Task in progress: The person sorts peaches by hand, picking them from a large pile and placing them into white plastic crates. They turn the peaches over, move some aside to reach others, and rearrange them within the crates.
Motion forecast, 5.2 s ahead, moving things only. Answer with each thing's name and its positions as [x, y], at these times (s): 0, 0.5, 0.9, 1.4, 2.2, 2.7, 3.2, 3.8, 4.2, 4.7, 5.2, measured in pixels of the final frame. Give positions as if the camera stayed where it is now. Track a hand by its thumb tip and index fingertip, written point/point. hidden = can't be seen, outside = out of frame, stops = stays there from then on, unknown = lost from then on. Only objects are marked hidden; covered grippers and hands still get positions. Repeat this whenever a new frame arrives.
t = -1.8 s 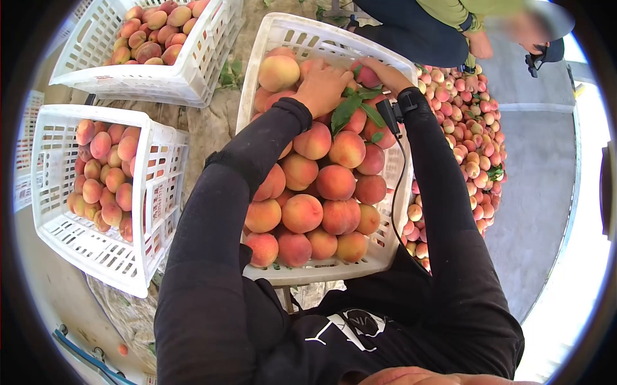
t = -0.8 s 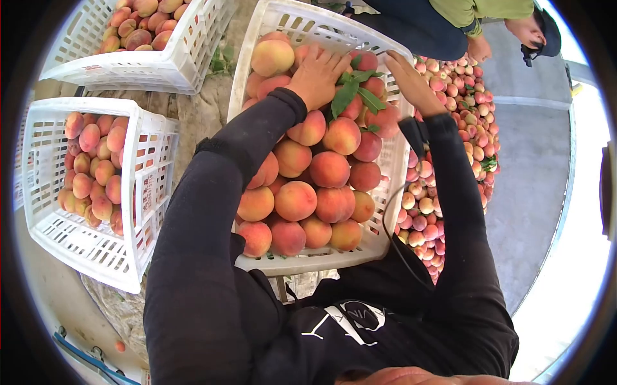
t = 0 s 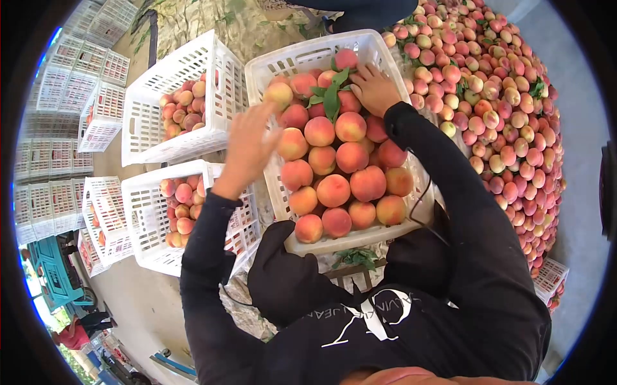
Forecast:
left hand: [281, 132]/[273, 105] [373, 149]/[375, 119] [373, 142]/[384, 117] [379, 139]/[391, 114] [370, 123]/[382, 92] [379, 130]/[388, 120] [389, 137]/[395, 109] [405, 143]/[405, 126] [343, 117]/[350, 93] [291, 143]/[283, 118] [291, 144]/[285, 123]
right hand: [352, 79]/[353, 62] [401, 81]/[391, 64] [402, 121]/[401, 92] [403, 115]/[398, 94] [404, 119]/[398, 94] [405, 119]/[399, 94] [404, 119]/[399, 95] [403, 119]/[397, 94] [403, 118]/[396, 93] [334, 106]/[333, 80] [352, 72]/[352, 62]

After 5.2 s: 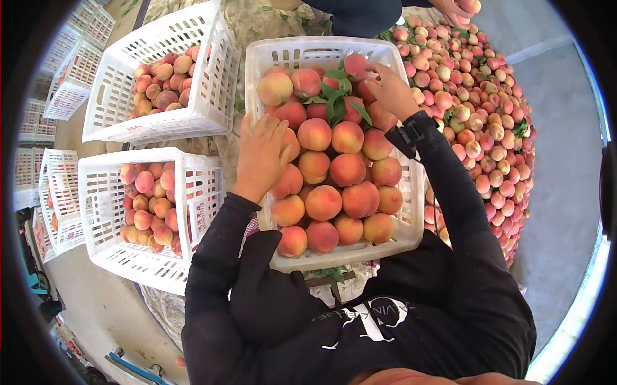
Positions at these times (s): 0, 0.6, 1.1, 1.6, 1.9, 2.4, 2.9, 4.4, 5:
large pale yellow peach: [275, 89] [275, 89] [275, 89] [275, 89] [275, 89] [275, 89] [275, 89] [268, 81] [330, 72]
left hand: [288, 146]/[285, 121] [287, 145]/[280, 127] [288, 149]/[282, 128] [288, 147]/[284, 128] [273, 121]/[277, 109] [294, 122]/[301, 101] [294, 120]/[295, 114] [263, 114]/[265, 93] [287, 117]/[279, 106]
right hand: [366, 82]/[366, 70] [364, 95]/[371, 81] [356, 92]/[366, 80] [307, 82]/[306, 69] [299, 121]/[291, 103] [311, 99]/[299, 83] [306, 95]/[297, 66] [269, 99]/[264, 72] [340, 54]/[322, 68]

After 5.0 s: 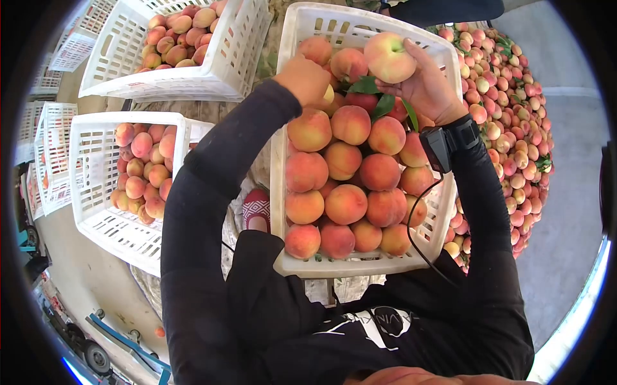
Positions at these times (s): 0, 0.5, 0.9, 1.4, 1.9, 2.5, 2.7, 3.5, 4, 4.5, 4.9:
large pale yellow peach: [389, 58] [346, 72] [310, 90] [326, 94] stops
small yellow-green and pink peach: [324, 94] [310, 33] [332, 37] [394, 54] [468, 177] hidden hidden hidden hidden hidden hidden
pink-orange peach: [349, 64] [349, 64] [349, 64] [349, 64] [349, 64] [349, 64] [343, 64] [338, 33] [311, 54] [322, 49] [322, 51]
left hand: [322, 97]/[314, 82] [330, 47]/[308, 23] [346, 53]/[322, 27] [325, 96]/[337, 61] [333, 105]/[330, 86] [345, 115]/[336, 76] [348, 116]/[328, 86] [343, 116]/[324, 88] [341, 112]/[332, 78] stops
right hand: [408, 42]/[379, 51] [342, 64]/[348, 55] [338, 73]/[327, 70] [410, 41]/[390, 38] [473, 174]/[471, 168] [374, 74]/[372, 46] [344, 77]/[341, 48] [324, 37]/[339, 20] [320, 33]/[304, 38] [444, 98]/[438, 72] [515, 69]/[494, 58]

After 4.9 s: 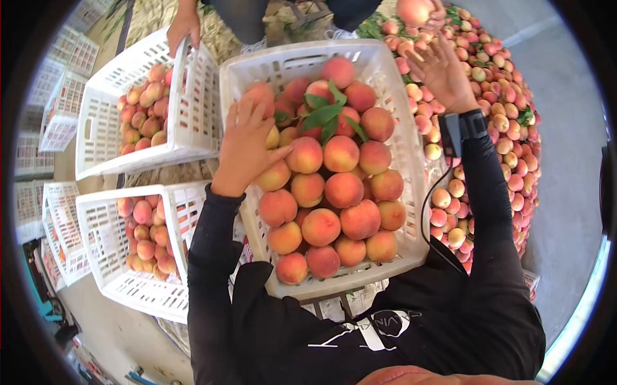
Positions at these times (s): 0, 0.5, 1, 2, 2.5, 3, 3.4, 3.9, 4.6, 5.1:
large orange-pink peach: [415, 10] [415, 10] [312, 75] [275, 123] [280, 122] [290, 121] stops
large cream and pink peach: hidden hidden hidden hidden [435, 92] [435, 92] [435, 92] [272, 82] stops
left hand: [286, 147]/[271, 120] [287, 146]/[270, 119] [285, 149]/[267, 125] [284, 148]/[265, 125] [286, 133]/[285, 88] [288, 135]/[292, 99] [287, 134]/[291, 99] [286, 133]/[286, 102] [286, 130]/[288, 101] [286, 128]/[287, 100]
right hand: [444, 37]/[422, 36] [397, 11]/[359, 9] [341, 65]/[318, 56] [290, 135]/[274, 99] [295, 131]/[283, 95] [398, 106]/[391, 75] [344, 111]/[333, 82] [272, 87]/[275, 67] [283, 89]/[279, 71] [265, 79]/[291, 70]

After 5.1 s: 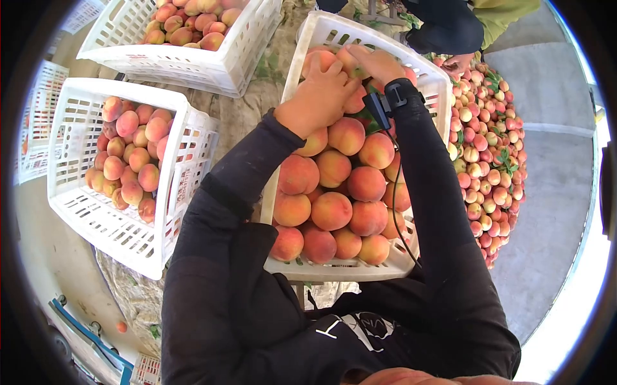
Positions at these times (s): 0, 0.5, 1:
large cream and pink peach: [353, 60] [353, 60] [367, 67]
left hand: [341, 102]/[359, 78] [344, 103]/[360, 74] [352, 115]/[368, 84]
right hand: [345, 49]/[363, 55] [367, 69]/[381, 50] [509, 258]/[518, 230]

